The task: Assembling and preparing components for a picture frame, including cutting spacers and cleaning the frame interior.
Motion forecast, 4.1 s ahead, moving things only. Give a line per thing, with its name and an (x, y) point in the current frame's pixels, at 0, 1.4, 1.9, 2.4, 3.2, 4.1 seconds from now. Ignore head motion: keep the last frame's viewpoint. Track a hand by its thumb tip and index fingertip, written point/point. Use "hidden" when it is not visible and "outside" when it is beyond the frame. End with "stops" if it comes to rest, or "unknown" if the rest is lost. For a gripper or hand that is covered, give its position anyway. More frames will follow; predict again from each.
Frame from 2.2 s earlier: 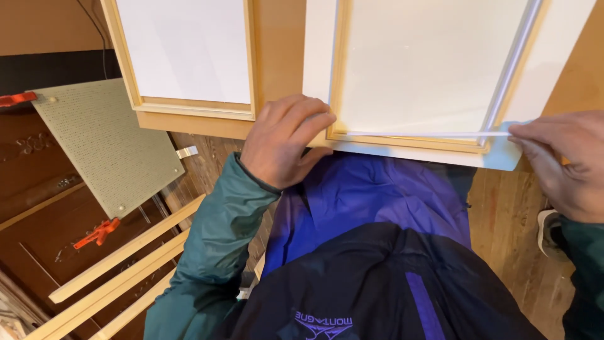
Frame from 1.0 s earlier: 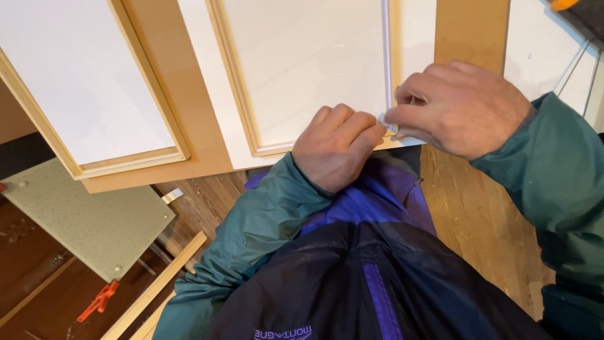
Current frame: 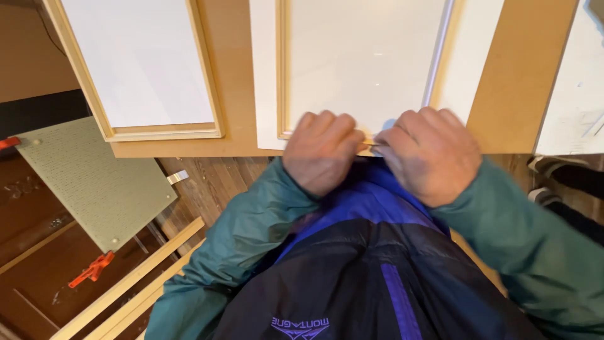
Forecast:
wooden picture frame with glass pane: (363, 42) hidden outside outside (383, 7) (383, 7)
white backing board: (368, 47) (368, 47) (368, 47) (368, 47) (381, 2) (375, 28)
right hand: (382, 150)/(386, 139) (361, 162)/(344, 150) (486, 96)/(496, 62) outside (410, 157)/(476, 95) (431, 158)/(467, 90)

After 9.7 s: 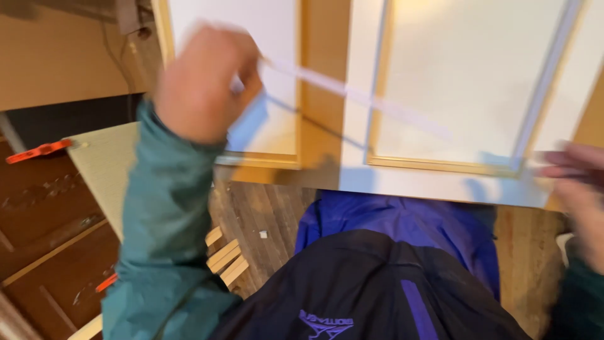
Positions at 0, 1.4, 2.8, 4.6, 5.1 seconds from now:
thin white spacer strip: (357, 97) (467, 159) (447, 158) (452, 163) (453, 163)
orange and black utility knife: hidden outside hidden hidden (517, 211)
left hand: (246, 65)/(245, 57) (380, 167)/(381, 157) (360, 170)/(360, 144) (515, 174)/(517, 166) (509, 173)/(515, 167)

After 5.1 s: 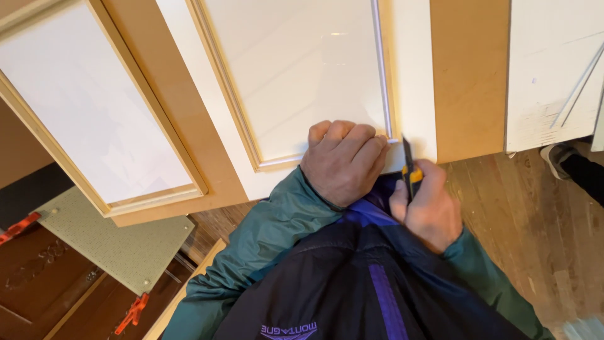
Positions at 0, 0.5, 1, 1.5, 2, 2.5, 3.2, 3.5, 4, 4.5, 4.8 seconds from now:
thin white spacer strip: (328, 152) (328, 151) (326, 152) (324, 153) (326, 153) (339, 168) (438, 149) (448, 151) (462, 148) stops
orange and black utility knife: (412, 176) (402, 179) (399, 180) (399, 179) (398, 179) (410, 183) (500, 174) (495, 173) (484, 170) (479, 169) (478, 169)
left hand: (385, 145)/(384, 139) (385, 143)/(384, 138) (385, 144)/(382, 139) (385, 145)/(381, 140) (385, 146)/(382, 140) (401, 152)/(398, 147) (511, 150)/(519, 143) (511, 148)/(523, 139) (525, 141)/(528, 135) stops
right hand: (399, 186)/(424, 159) (388, 193)/(411, 164) (386, 194)/(410, 166) (386, 193)/(411, 166) (386, 195)/(410, 167) (400, 199)/(424, 171) (493, 187)/(514, 176) (492, 188)/(513, 176) (482, 185)/(509, 167) (477, 189)/(506, 166) (477, 188)/(503, 168)

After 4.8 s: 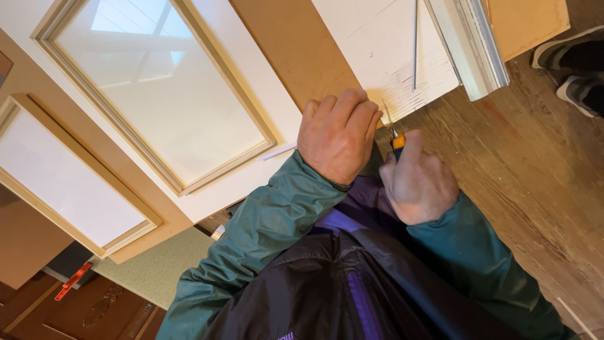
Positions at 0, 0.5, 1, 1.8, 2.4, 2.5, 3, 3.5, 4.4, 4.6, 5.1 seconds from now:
thin white spacer strip: (321, 136) (322, 136) (307, 147) (260, 212) (226, 154) (216, 161) (205, 173) (201, 175) (208, 169) (207, 169) (204, 175)
orange and black utility knife: (398, 144) (398, 145) (445, 93) (349, 44) stops
left hand: (379, 113)/(373, 108) (379, 114)/(373, 109) (370, 126)/(362, 118) (289, 206)/(280, 198) (171, 208)/(145, 192) (177, 206)/(155, 191) (180, 200)/(171, 194) (248, 170)/(233, 154) (207, 183)/(195, 179) (177, 195)/(165, 192) (172, 201)/(166, 195)
right hand: (388, 165)/(410, 139) (388, 166)/(413, 139) (422, 114)/(442, 80) (314, 203)/(288, 191) (271, 115)/(263, 116) (261, 129)/(249, 127) (262, 149)/(248, 143) (264, 148)/(250, 137) (269, 146)/(255, 133) (273, 143)/(261, 132) (269, 149)/(252, 140)

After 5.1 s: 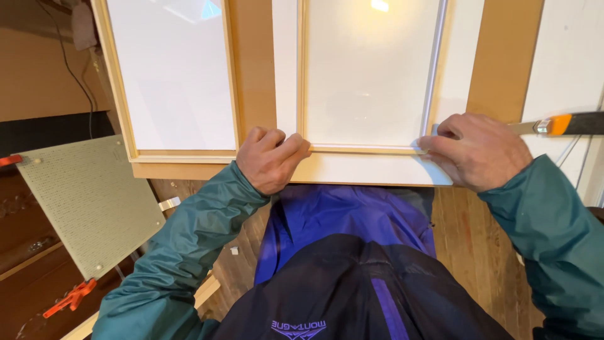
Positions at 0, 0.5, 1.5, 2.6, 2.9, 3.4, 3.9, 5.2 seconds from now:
wooden picture frame with glass pane: (371, 59) (371, 59) (381, 31) (365, 49) (365, 49) (365, 49) (365, 49) hidden
white backing board: (374, 68) (374, 68) (374, 68) (366, 52) (371, 51) (363, 31) (364, 44) hidden
left hand: (304, 151)/(305, 142) (310, 154)/(305, 134) (300, 146)/(291, 104) (308, 185)/(279, 135) (303, 188)/(282, 141) (297, 173)/(275, 128) (296, 178)/(275, 137) (297, 310)/(280, 312)
right hand: (428, 158)/(423, 143) (426, 161)/(433, 125) (430, 161)/(443, 128) (420, 193)/(442, 145) (429, 193)/(444, 152) (421, 177)/(437, 139) (422, 187)/(437, 151) (292, 268)/(286, 264)

